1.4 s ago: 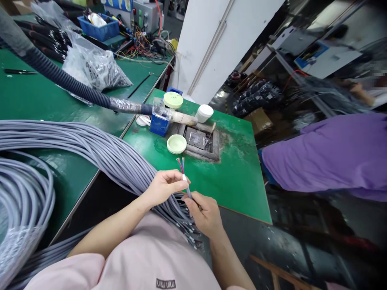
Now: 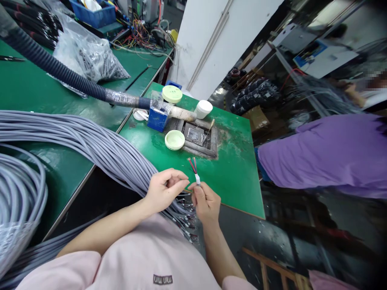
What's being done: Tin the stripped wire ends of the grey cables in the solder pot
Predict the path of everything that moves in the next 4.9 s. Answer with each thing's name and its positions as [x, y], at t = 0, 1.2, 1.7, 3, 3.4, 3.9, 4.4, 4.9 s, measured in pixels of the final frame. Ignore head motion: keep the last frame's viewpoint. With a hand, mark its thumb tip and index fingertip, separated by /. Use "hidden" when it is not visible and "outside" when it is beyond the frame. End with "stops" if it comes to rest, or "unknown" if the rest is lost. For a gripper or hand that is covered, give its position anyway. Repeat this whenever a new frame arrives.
grey cable with stripped wire ends: [198, 184] [192, 183] [191, 184] [200, 173] [198, 172] [203, 165] [204, 162] [205, 162]
left hand: [188, 179]/[186, 179] [186, 171]/[184, 172] [189, 171]/[184, 173] [165, 164]/[165, 166] stops
right hand: [196, 186]/[188, 193] [189, 187]/[184, 192] [187, 185]/[181, 188] [178, 137]/[180, 143] [174, 137]/[175, 141] [196, 132]/[195, 137] [200, 132]/[199, 136] [200, 132]/[199, 137]

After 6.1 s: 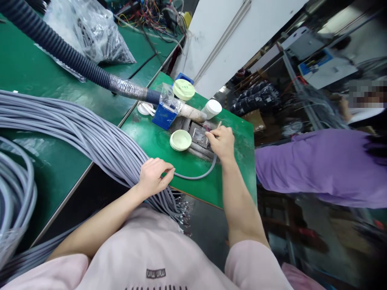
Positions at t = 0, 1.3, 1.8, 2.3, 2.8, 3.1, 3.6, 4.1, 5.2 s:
grey cable with stripped wire ends: [212, 168] [213, 192] [214, 198] [216, 191] [207, 211] [203, 209] [196, 202] [203, 203] [221, 184]
left hand: [173, 168]/[173, 171] [189, 174]/[188, 165] [205, 177]/[197, 172] [209, 181]/[206, 172] [212, 213]/[210, 215] [211, 215]/[209, 215] [199, 188]/[200, 188] [207, 194]/[204, 197] [163, 162]/[170, 157]
right hand: [206, 132]/[205, 136] [204, 163]/[204, 173] [205, 173]/[204, 185] [215, 189]/[204, 195] [214, 197]/[212, 203] [206, 191]/[202, 196] [214, 199]/[210, 193] [200, 174]/[203, 180] [215, 144]/[208, 140]

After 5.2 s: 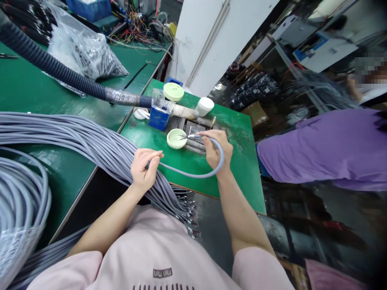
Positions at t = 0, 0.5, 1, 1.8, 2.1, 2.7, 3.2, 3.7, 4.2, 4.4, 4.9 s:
grey cable with stripped wire ends: [213, 172] [201, 159] [202, 159] [211, 146] [209, 147] [215, 197] [202, 193] [201, 195] [201, 195] [200, 192] [200, 190]
left hand: [158, 158]/[164, 153] [154, 157]/[160, 152] [155, 157]/[160, 153] [157, 157]/[161, 154] [158, 158]/[162, 155] [193, 169]/[198, 165] [205, 187]/[202, 191] [206, 189]/[198, 196] [206, 187]/[198, 194] [204, 186]/[196, 193] [204, 185]/[195, 191]
right hand: [204, 137]/[198, 135] [186, 129]/[183, 129] [187, 129]/[184, 129] [212, 123]/[209, 124] [209, 124]/[207, 125] [204, 185]/[204, 176] [202, 196]/[197, 207] [201, 196]/[200, 215] [194, 193]/[197, 175] [195, 190]/[193, 173] [196, 188]/[194, 169]

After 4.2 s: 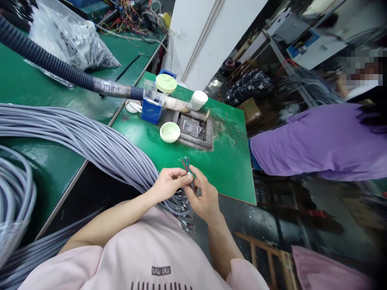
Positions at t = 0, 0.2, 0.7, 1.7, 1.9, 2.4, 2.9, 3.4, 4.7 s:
grey cable with stripped wire ends: [192, 185] [192, 182] [192, 181] [188, 178] [189, 179] [192, 181] [202, 184] [198, 166] [199, 157]
left hand: [196, 177]/[189, 185] [194, 176]/[188, 184] [194, 175]/[187, 182] [186, 163]/[181, 167] [185, 163]/[181, 167] [185, 164]/[179, 167] [168, 161]/[167, 152] [158, 157]/[160, 155] [158, 158]/[160, 157]
right hand: [186, 184]/[189, 167] [187, 181]/[185, 165] [188, 179]/[186, 160] [184, 180]/[184, 161] [185, 179]/[182, 161] [186, 177]/[182, 162] [191, 155]/[186, 146] [176, 135]/[172, 129] [194, 130]/[192, 125]

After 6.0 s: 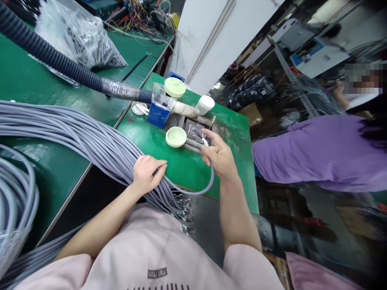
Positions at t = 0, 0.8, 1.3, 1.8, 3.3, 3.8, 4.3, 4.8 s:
grey cable with stripped wire ends: [212, 179] [193, 190] [195, 192] [195, 194] [211, 221] hidden hidden hidden
bundle of grey cables: [90, 137] [90, 137] [90, 137] [90, 137] [112, 149] [112, 150] [114, 151] [146, 174]
left hand: [165, 165]/[167, 164] [192, 179]/[189, 180] [195, 179]/[188, 187] [196, 183]/[190, 188] [200, 221]/[199, 212] unknown
right hand: [200, 145]/[200, 131] [192, 190]/[193, 167] [193, 193]/[198, 171] [192, 194]/[197, 173] [190, 231]/[185, 228] [154, 218]/[149, 216] [165, 217]/[156, 208] outside/[257, 252]

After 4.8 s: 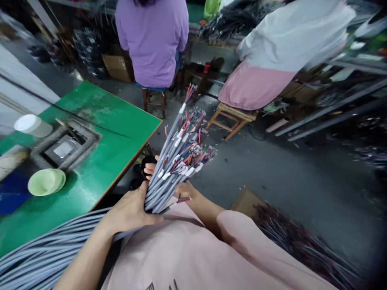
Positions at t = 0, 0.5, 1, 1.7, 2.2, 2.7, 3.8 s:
bundle of grey cables: [82, 234] [75, 245] [78, 241] [83, 237] [87, 235] [81, 236] [82, 239]
left hand: [161, 217]/[153, 193] [151, 206]/[147, 182] [153, 207]/[147, 179] [152, 210]/[148, 181] [154, 215]/[147, 179] [155, 218]/[149, 179] [156, 218]/[151, 183]
right hand: [175, 188]/[157, 161] [142, 179]/[137, 169] [144, 182]/[138, 162] [144, 188]/[137, 172] [145, 198]/[138, 183] [147, 201]/[136, 175] [147, 200]/[136, 177]

